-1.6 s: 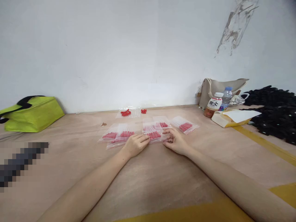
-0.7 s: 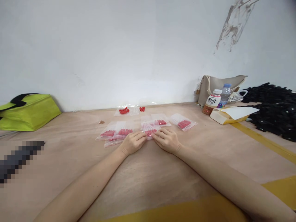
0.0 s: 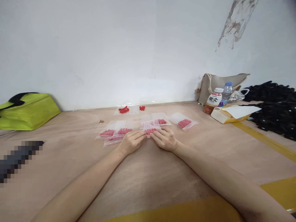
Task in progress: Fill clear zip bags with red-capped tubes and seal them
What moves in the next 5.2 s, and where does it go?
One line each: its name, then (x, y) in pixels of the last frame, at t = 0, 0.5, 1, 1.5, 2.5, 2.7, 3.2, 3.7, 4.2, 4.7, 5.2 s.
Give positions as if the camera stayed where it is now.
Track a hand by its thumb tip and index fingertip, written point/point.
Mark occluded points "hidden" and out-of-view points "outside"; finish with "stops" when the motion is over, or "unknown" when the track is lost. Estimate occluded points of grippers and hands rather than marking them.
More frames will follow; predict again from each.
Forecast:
clear zip bag of red-capped tubes: (151, 129) (151, 130) (153, 131) (162, 120) (166, 119) stops
clear zip bag of red-capped tubes: (184, 122) (184, 122) (184, 122) (184, 122) (184, 122) (187, 123) (188, 123) (194, 119) (153, 125) (151, 126) (151, 127)
left hand: (144, 137)/(148, 137) (144, 138)/(148, 138) (145, 138)/(148, 138) (146, 138)/(150, 133) (151, 136)/(150, 128) (151, 136)/(152, 129) (150, 136)/(150, 132) (148, 135)/(150, 129) (150, 134)/(152, 128) (146, 133)/(149, 130) (143, 135)/(144, 135)
right hand: (153, 135)/(152, 136) (161, 134)/(160, 135) (165, 136)/(163, 134) (172, 125)/(166, 120) (186, 122)/(191, 122) (191, 121)/(193, 123) (192, 119)/(197, 119) (199, 114)/(199, 108) (158, 121)/(159, 116) (162, 132)/(159, 132) (161, 132)/(161, 134)

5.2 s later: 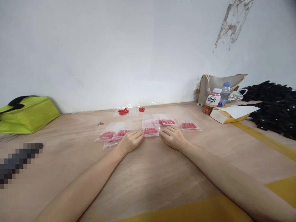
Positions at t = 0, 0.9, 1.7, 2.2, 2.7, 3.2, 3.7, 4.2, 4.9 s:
clear zip bag of red-capped tubes: (150, 128) (150, 128) (150, 129) (143, 124) stops
clear zip bag of red-capped tubes: (188, 124) (188, 124) (188, 124) (188, 124) (187, 124) (184, 114) (147, 128) stops
left hand: (143, 137)/(144, 137) (144, 137)/(145, 137) (144, 136)/(145, 136) (138, 135)/(139, 132) (139, 135)/(141, 134) (139, 135)/(142, 133) (142, 134)/(146, 130) (142, 134)/(145, 132) (145, 134)/(148, 132)
right hand: (161, 133)/(160, 136) (152, 136)/(152, 137) (160, 134)/(158, 133) (145, 129)/(144, 128) (186, 124)/(195, 125) (186, 115)/(186, 115) (150, 126)/(152, 127) (160, 132)/(158, 132) (158, 133)/(156, 133)

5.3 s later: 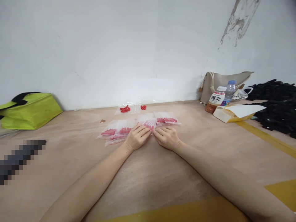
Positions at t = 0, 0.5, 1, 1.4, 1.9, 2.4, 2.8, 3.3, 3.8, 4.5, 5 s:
clear zip bag of red-capped tubes: (148, 125) (148, 124) (150, 124) (158, 124) (169, 114) (178, 119) (179, 121) (182, 121) stops
clear zip bag of red-capped tubes: (123, 128) (123, 128) (123, 128) (123, 128) (126, 129) (123, 132) (128, 133) (150, 143) (153, 143) (154, 144) (153, 141)
left hand: (149, 133)/(152, 133) (145, 131)/(147, 131) (143, 130)/(144, 131) (141, 132)/(143, 132) (130, 128)/(124, 122) (124, 131)/(121, 123) (130, 130)/(128, 126) (153, 147)/(148, 140) (145, 158)/(151, 151) (150, 134)/(150, 133) (156, 153)/(158, 150)
right hand: (155, 132)/(155, 133) (159, 131)/(155, 132) (163, 129)/(160, 129) (170, 125)/(169, 126) (181, 114)/(183, 116) (190, 124)/(188, 124) (179, 123)/(179, 120) (163, 153)/(159, 153) (166, 149)/(165, 152) (167, 150)/(167, 154) (164, 148)/(163, 149)

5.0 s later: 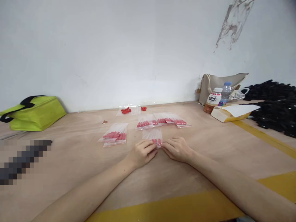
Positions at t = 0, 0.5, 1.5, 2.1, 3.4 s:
clear zip bag of red-capped tubes: (153, 139) (152, 139) (148, 146) (132, 120) (133, 123)
left hand: (156, 150)/(158, 148) (155, 150)/(156, 150) (146, 142)/(142, 136) (139, 117)/(136, 117) unknown

